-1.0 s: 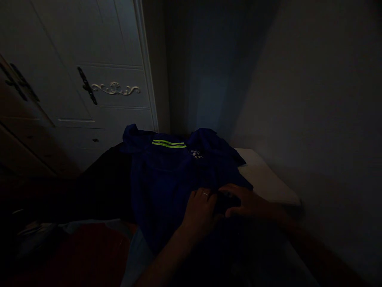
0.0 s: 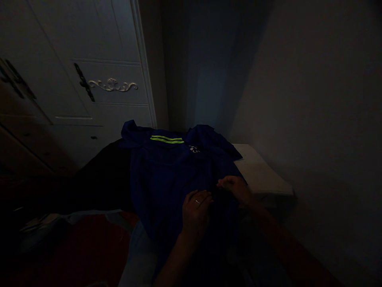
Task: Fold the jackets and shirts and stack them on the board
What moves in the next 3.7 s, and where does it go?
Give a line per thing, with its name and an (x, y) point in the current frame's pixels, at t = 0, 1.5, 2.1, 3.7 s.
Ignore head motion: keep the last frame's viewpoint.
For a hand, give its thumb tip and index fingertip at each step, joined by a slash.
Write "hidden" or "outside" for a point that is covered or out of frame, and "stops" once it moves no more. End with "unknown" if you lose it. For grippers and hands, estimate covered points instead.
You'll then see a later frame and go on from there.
blue jacket with reflective stripes: (183, 183) (186, 191) (189, 182) (190, 186)
left hand: (209, 199)/(216, 199) (177, 267)/(182, 244) (186, 147)/(183, 147) (180, 154)/(183, 157)
right hand: (216, 184)/(217, 189) (251, 143)/(253, 139) (184, 146)/(187, 143) unknown

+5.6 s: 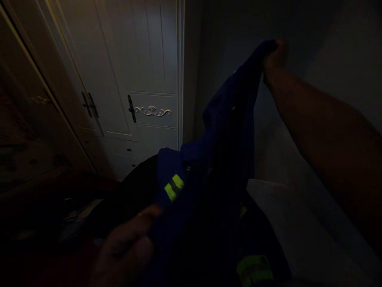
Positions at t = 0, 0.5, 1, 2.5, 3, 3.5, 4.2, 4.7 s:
blue jacket with reflective stripes: (218, 183) (221, 201) (216, 227) (218, 255) (225, 257) (224, 261) stops
black jacket with white stripes: (128, 195) (128, 195) (128, 195) (128, 195) (128, 195) (128, 195) (142, 197) (145, 205)

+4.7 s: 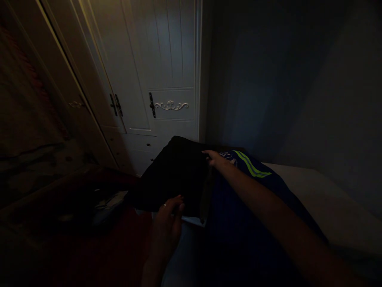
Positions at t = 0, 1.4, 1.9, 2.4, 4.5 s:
black jacket with white stripes: (176, 177) (271, 93) (301, 138) (259, 190) (251, 196)
left hand: (180, 205)/(183, 201) (145, 103)/(147, 103) outside/(157, 9) (202, 132)/(202, 132) (211, 205)/(199, 196)

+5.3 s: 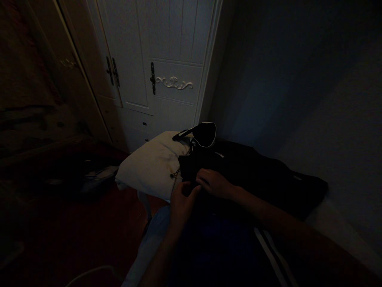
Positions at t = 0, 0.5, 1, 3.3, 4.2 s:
right hand: (197, 180)/(197, 182) (199, 179)/(198, 182) (198, 181)/(197, 184) (193, 186)/(198, 183) (204, 178)/(208, 181)

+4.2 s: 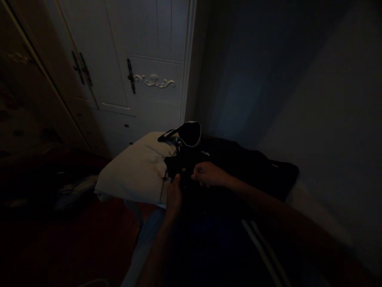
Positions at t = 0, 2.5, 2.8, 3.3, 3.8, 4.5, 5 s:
black jacket with white stripes: (224, 187) (214, 200) (215, 201) (214, 204) (214, 203) (217, 199) (218, 201)
left hand: (177, 175)/(183, 177) (150, 216)/(146, 209) (152, 203)/(151, 206) (149, 201)/(152, 209) (147, 225)/(144, 222) (184, 201)/(183, 199) (185, 204)/(188, 210)
right hand: (192, 177)/(196, 179) (212, 198)/(201, 186) (194, 190)/(190, 191) (191, 191)/(188, 191) (189, 194)/(182, 194) (181, 189)/(181, 190) (181, 185)/(184, 188)

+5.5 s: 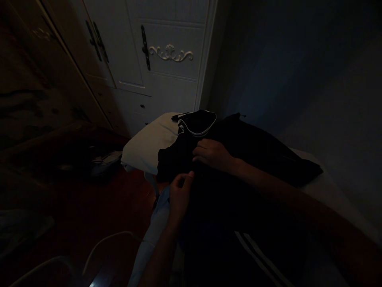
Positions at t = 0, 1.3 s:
left hand: (192, 172)/(192, 179) (188, 166)/(181, 158)
right hand: (192, 159)/(195, 157) (202, 166)/(201, 171)

